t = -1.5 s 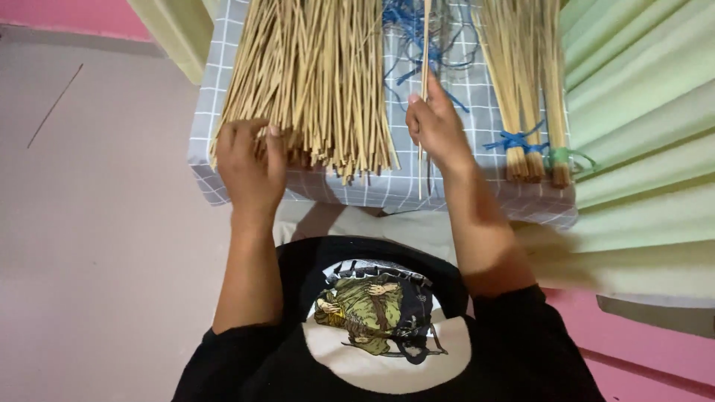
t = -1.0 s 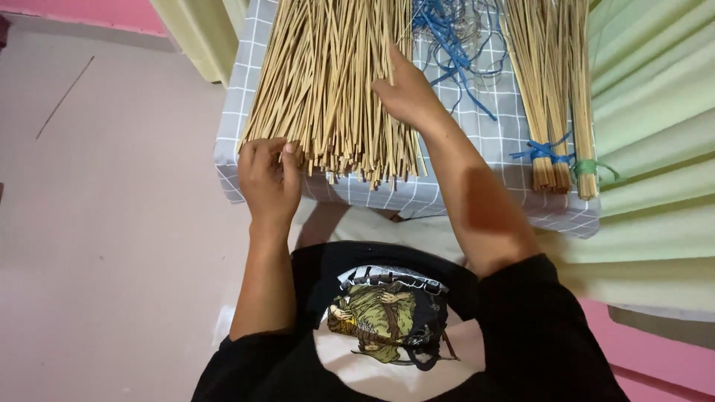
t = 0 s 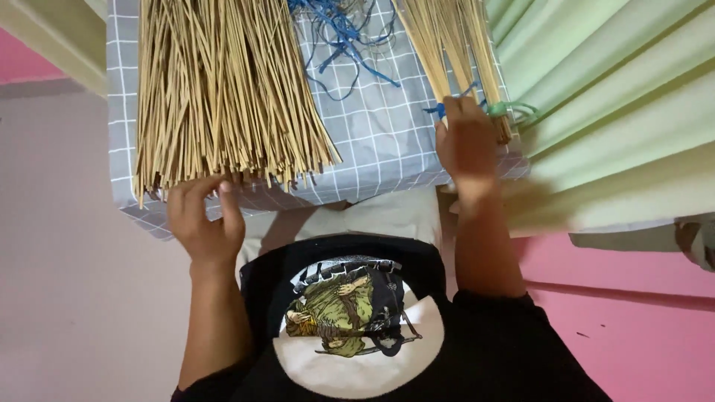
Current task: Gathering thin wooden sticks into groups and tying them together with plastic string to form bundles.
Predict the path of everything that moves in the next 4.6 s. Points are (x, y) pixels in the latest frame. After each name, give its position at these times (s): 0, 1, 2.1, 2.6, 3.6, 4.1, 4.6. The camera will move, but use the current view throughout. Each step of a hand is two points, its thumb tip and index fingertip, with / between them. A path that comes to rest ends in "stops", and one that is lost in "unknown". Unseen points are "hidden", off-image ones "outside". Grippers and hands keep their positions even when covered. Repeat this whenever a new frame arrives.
blue-tied bundle of wooden sticks: (427, 50) (386, 59) (301, 67) (474, 37) (81, 252) (37, 240) (52, 255)
blue plastic string: (442, 109) (403, 150) (377, 206) (405, 193) (326, 198) (236, 195) (268, 188)
left hand: (223, 180)/(221, 177) (401, 150)/(393, 123) (372, 218)/(353, 217) (322, 179)/(323, 148) (201, 204)/(239, 214) (94, 201)/(131, 212) (113, 204)/(159, 215)
right hand: (436, 124)/(444, 102) (395, 177)/(394, 169) (359, 201)/(402, 143) (387, 198)/(397, 144) (431, 192)/(415, 205) (634, 138)/(641, 135) (439, 152)/(447, 141)

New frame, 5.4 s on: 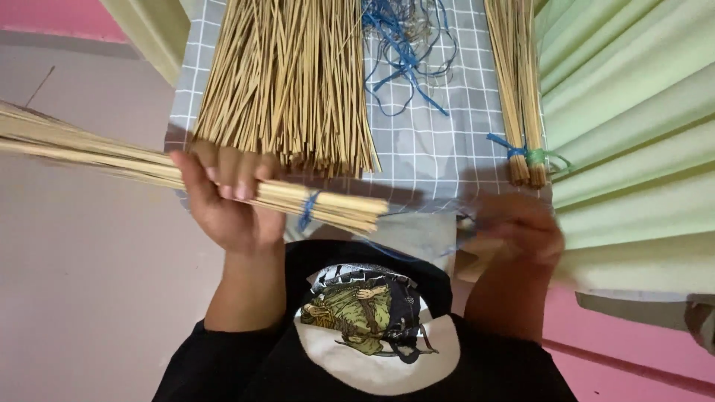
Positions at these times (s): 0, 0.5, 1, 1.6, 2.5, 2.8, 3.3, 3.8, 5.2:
blue-tied bundle of wooden sticks: (156, 168) (119, 195) (143, 175) (265, 82) (428, 65) (440, 64) (479, 60) (464, 65) (453, 76)
left hand: (169, 159)/(201, 183) (130, 166)/(167, 180) (211, 157)/(240, 188) (337, 128)/(334, 156) (398, 144)/(405, 145) (369, 128)/(377, 134) (265, 91)/(263, 97) (385, 119)/(379, 116) (334, 101)/(318, 95)

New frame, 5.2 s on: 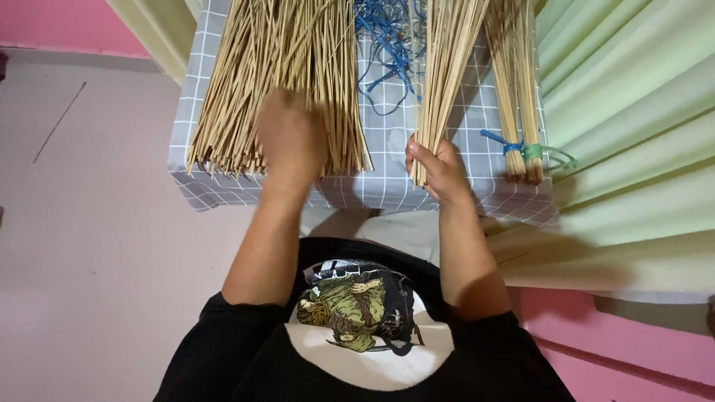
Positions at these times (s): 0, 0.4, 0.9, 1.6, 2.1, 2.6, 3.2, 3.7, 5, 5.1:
blue-tied bundle of wooden sticks: (441, 78) (423, 76) (447, 79) (444, 78) (425, 76) (438, 82) (450, 81) (449, 80) (451, 77) (453, 75)
few thin wooden sticks: hidden hidden hidden hidden hidden (356, 62) (194, 49) hidden hidden hidden
left hand: (324, 108)/(309, 104) (408, 131)/(409, 130) (298, 87)/(310, 82) (265, 108)/(272, 104) (409, 132)/(410, 131) (380, 116)/(388, 117) (208, 98)/(203, 92) (229, 105)/(224, 109) (225, 96)/(206, 87) (220, 98)/(203, 86)

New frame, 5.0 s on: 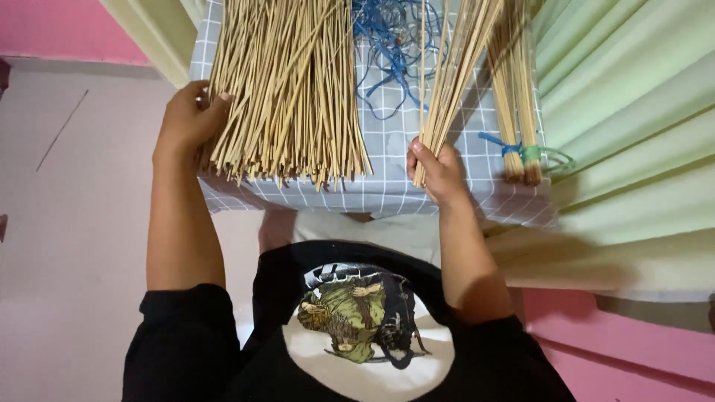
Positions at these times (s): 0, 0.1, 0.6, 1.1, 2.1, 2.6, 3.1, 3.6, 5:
blue-tied bundle of wooden sticks: (452, 78) (455, 76) (453, 74) (455, 75) (458, 85) (460, 73) (460, 85) (440, 90) (477, 86)
left hand: (225, 97)/(207, 88) (221, 98)/(204, 87) (202, 87)/(188, 85) (405, 142)/(405, 130) (261, 95)/(264, 72) (278, 109)/(274, 96) (393, 137)/(393, 130) (409, 132)/(412, 141) (242, 81)/(248, 73)

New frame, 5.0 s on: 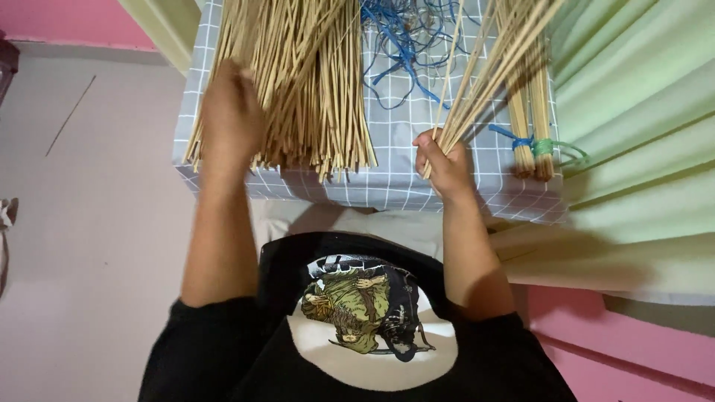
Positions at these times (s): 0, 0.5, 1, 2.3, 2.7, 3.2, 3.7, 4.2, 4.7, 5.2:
blue-tied bundle of wooden sticks: (486, 78) (499, 71) (495, 75) (461, 77) (478, 67) (485, 55) (485, 54) (450, 72) (362, 59) (350, 41)
few thin wooden sticks: hidden hidden hidden (379, 54) (149, 34) hidden hidden hidden hidden hidden
left hand: (244, 74)/(250, 66) (223, 113)/(218, 101) (211, 96)/(204, 90) (394, 104)/(406, 102) (165, 62)/(173, 59) (202, 108)/(205, 106) (195, 91)/(195, 92) (203, 88)/(194, 84) (205, 90)/(197, 91) (210, 93)/(199, 93)
right hand: (423, 138)/(419, 142) (427, 136)/(420, 143) (428, 135)/(421, 142) (416, 137)/(410, 145) (425, 133)/(416, 139) (426, 133)/(419, 137) (432, 127)/(430, 117) (428, 126)/(417, 124) (375, 107)/(368, 121) (381, 119)/(381, 102)

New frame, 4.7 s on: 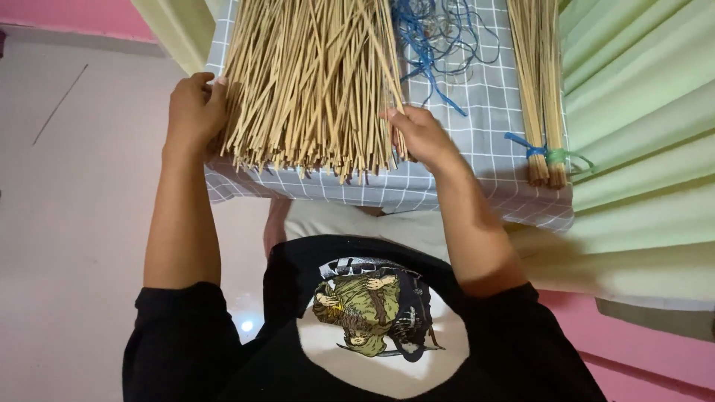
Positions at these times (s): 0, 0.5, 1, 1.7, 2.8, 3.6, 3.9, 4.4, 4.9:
blue-tied bundle of wooden sticks: (385, 61) (377, 43) (392, 54) hidden hidden hidden hidden hidden hidden
blue-tied bundle of wooden sticks: (527, 87) (527, 87) (527, 87) (527, 87) (527, 87) (527, 87) (527, 87) (536, 78) (549, 65)
left hand: (225, 83)/(216, 84) (230, 86)/(217, 86) (244, 103)/(229, 81) (228, 75)/(210, 72) (214, 79)/(203, 72) (217, 160)/(215, 154) (231, 170)/(226, 163) (293, 192)/(296, 185) (364, 221)/(369, 210)
right hand: (395, 110)/(386, 123) (402, 122)/(402, 105) (396, 120)/(398, 99) (456, 140)/(462, 124) (646, 269)/(636, 285) (539, 285)/(515, 274) (617, 200)/(630, 201) (516, 166)/(529, 144) (514, 162)/(525, 142)

